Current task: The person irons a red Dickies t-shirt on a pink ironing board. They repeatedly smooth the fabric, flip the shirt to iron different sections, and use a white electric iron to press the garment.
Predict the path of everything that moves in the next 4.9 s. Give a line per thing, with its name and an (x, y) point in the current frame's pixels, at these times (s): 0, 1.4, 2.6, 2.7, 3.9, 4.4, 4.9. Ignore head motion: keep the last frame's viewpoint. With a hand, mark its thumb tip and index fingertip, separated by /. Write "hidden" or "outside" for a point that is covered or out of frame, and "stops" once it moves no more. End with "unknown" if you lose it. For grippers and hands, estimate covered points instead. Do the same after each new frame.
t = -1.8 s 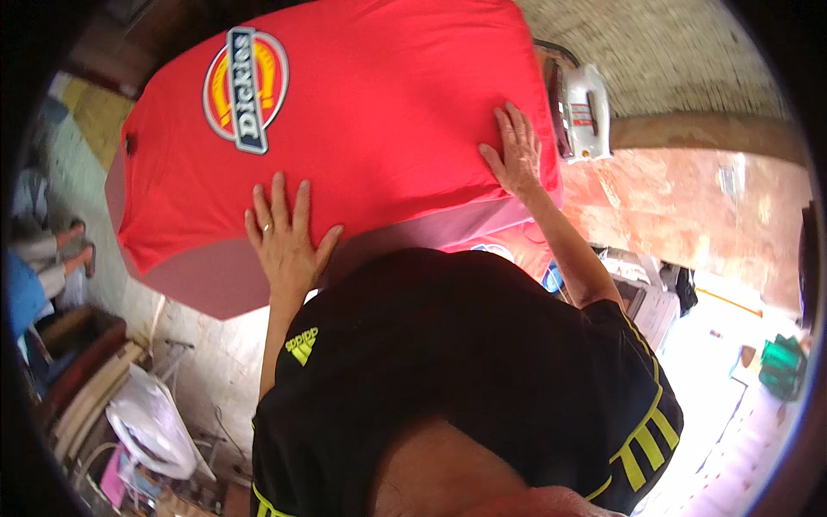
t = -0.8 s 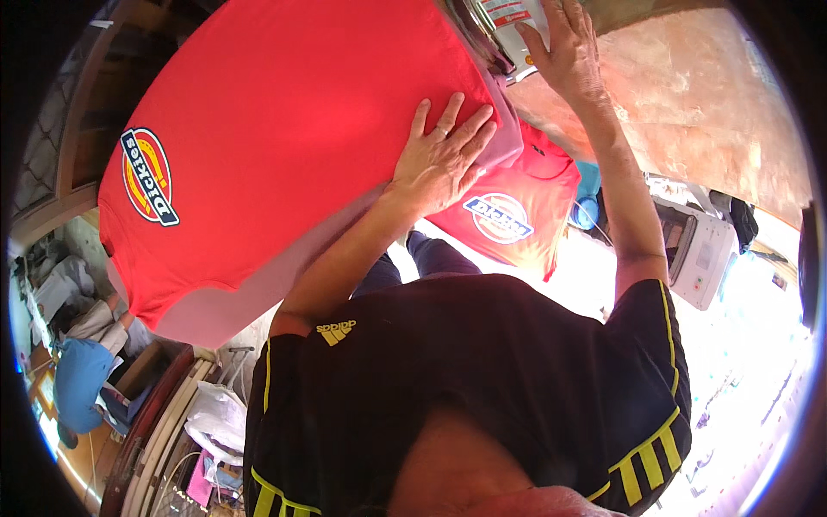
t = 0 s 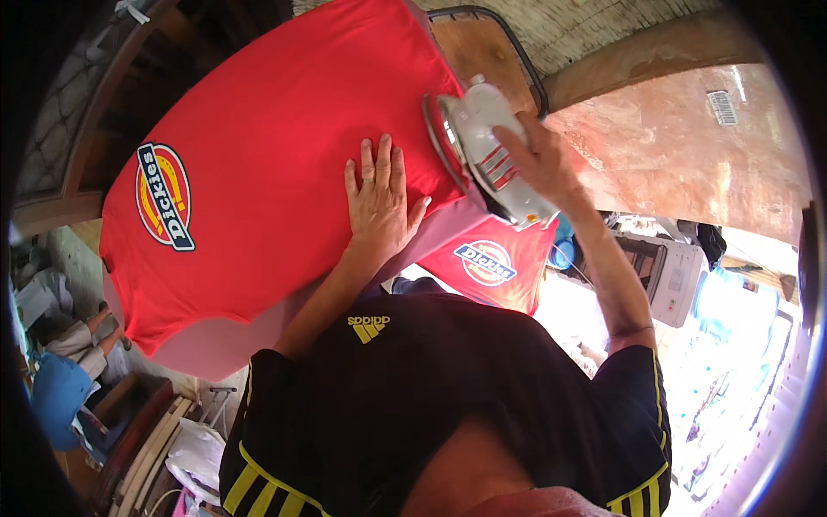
white electric iron: (491, 155) (440, 26) (379, 175) (341, 117) (272, 196) (358, 127) (293, 235)
right hand: (498, 131)/(508, 129) outside (344, 165)/(358, 136) (295, 99)/(316, 81) (235, 186)/(251, 154) (322, 100)/(346, 80) (277, 231)/(288, 202)

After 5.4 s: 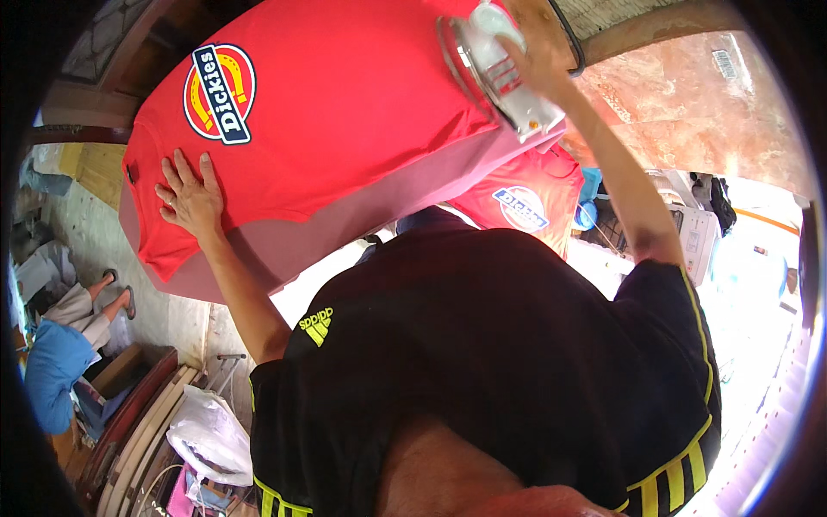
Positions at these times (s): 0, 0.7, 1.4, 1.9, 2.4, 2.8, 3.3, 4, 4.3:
red Dickies t-shirt: (329, 71) (329, 71) (329, 71) (329, 71) (308, 48) (328, 52) stops
white electric iron: (498, 71) outside (314, 29) (359, 121) (294, 160) (336, 125) (388, 143) (356, 208) (343, 193)
left hand: (207, 159)/(174, 152) (205, 159)/(175, 153) (205, 165)/(175, 161) (174, 195)/(147, 206) (159, 232)/(144, 242) (301, 209)/(285, 217) (303, 206)/(293, 205) (303, 219)/(297, 218) (303, 219)/(299, 218)
right hand: (497, 49)/(495, 30) outside (267, 5)/(284, 2) (353, 103)/(365, 87) (281, 155)/(289, 131) (314, 114)/(308, 88) (355, 130)/(360, 113) (313, 193)/(337, 184) (308, 175)/(327, 171)

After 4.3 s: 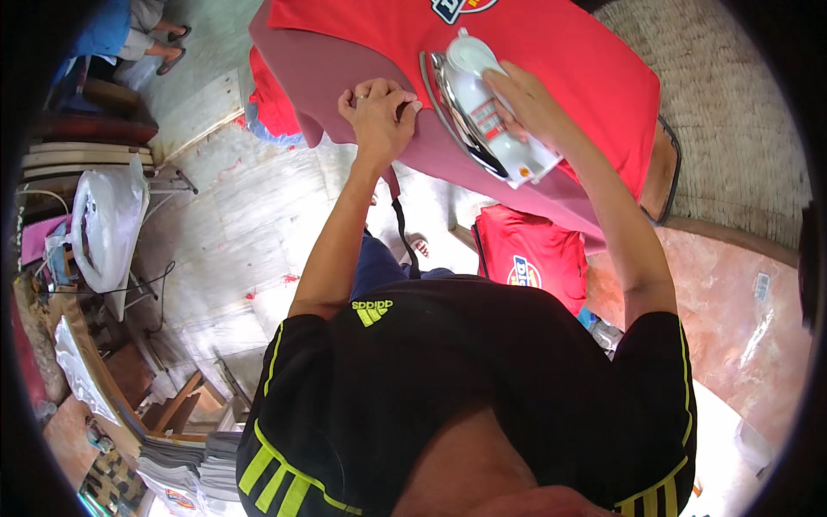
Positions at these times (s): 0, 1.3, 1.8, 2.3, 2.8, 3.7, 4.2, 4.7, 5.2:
red Dickies t-shirt: (549, 39) (528, 34) (518, 13) (526, 17) (535, 32) (520, 55) stops
white electric iron: (485, 110) (441, 68) (329, 11) (327, 4) (393, 19) outside (396, 15) outside outside
left hand: (415, 104)/(414, 100) (283, 6)/(275, 16) (269, 15)/(273, 17) outside/(284, 3) outside (291, 16)/(281, 12) (336, 1)/outside stops
right hand: (487, 71)/(491, 88) (444, 51)/(452, 61) outside outside outside/(408, 11) outside outside/(417, 8) outside outside

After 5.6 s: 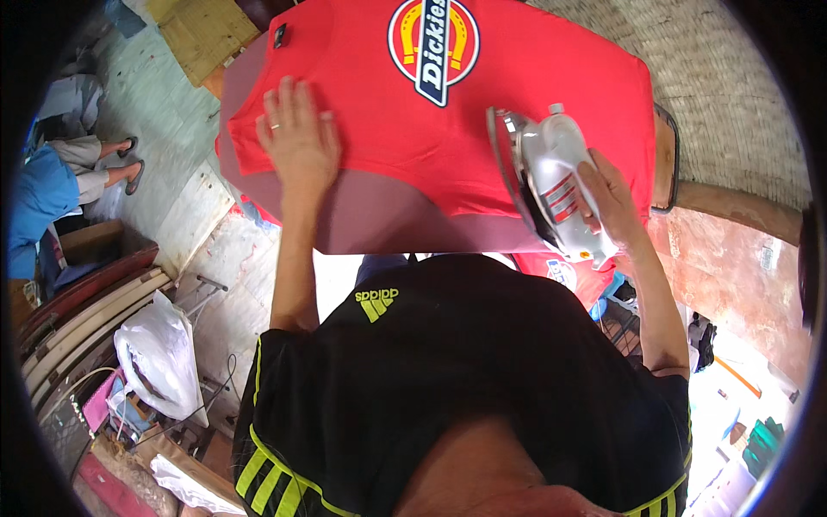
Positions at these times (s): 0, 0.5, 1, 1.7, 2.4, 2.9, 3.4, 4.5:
white electric iron: (553, 187) (526, 88) (524, 168) (563, 179) (582, 79) (635, 138) (641, 197) (605, 120)
left hand: (327, 113)/(302, 81) (475, 162)/(446, 107) (405, 167)/(363, 142) (449, 166)/(423, 125) (550, 217)/(561, 171) (570, 236)/(579, 205) (486, 172)/(471, 132) (491, 172)/(472, 134)
right hand: (577, 165)/(571, 173) (544, 45)/(531, 49) (533, 158)/(522, 146) (570, 160)/(566, 164) (593, 46)/(594, 44) (656, 110)/(650, 113) (654, 177)/(653, 164) (619, 89)/(615, 101)

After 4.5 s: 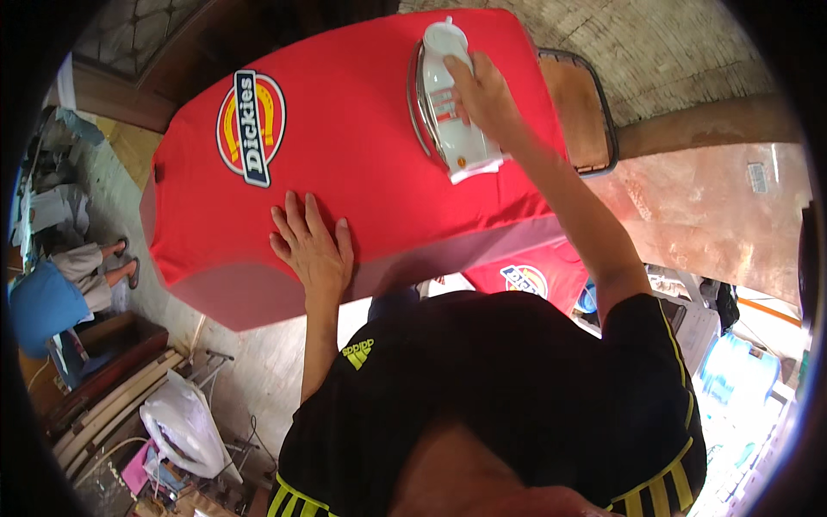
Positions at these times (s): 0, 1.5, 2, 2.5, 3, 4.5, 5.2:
white electric iron: (450, 103) (537, 180) (536, 233) (611, 148) (592, 115) (603, 117) (603, 117)
left hand: (344, 219)/(310, 191) (450, 193)/(427, 151) (412, 192)/(381, 160) (454, 185)/(452, 156) (546, 131)/(554, 129) (455, 211)/(442, 172) (190, 272)/(182, 246)
right hand: (445, 60)/(457, 75) (534, 151)/(531, 127) (534, 225)/(528, 202) (621, 108)/(616, 122) (596, 95)/(603, 85) (578, 186)/(569, 160) (569, 197)/(562, 186)

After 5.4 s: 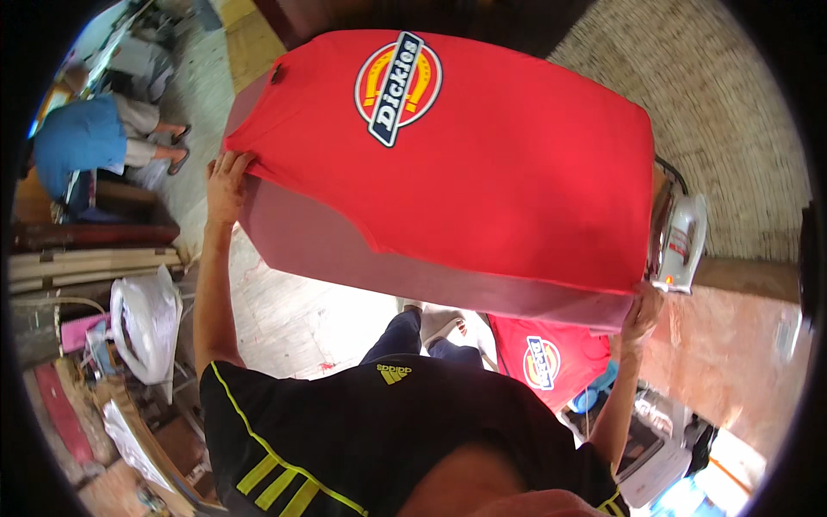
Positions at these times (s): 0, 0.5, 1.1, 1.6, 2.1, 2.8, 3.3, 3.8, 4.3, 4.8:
red Dickies t-shirt: (485, 136) (488, 173) (475, 233) (477, 200) (492, 203) (461, 197) (499, 174) (495, 168) (470, 179) (454, 180)
left hand: (241, 176)/(251, 155) (206, 203)/(213, 194) (232, 286)/(238, 277) (266, 135)/(245, 124) (250, 113)/(245, 112) (251, 108)/(251, 101) (419, 57)/(412, 51) (424, 53)/(421, 47) (480, 100)/(483, 68) (282, 92)/(256, 100)
right hand: (640, 292)/(639, 285) (676, 329)/(674, 321) (618, 382)/(616, 376) (601, 251)/(609, 235) (645, 144)/(649, 138) (651, 143)/(654, 135) (649, 130)/(651, 127) (576, 123)/(580, 105) (502, 91)/(505, 61) (468, 102)/(466, 69)

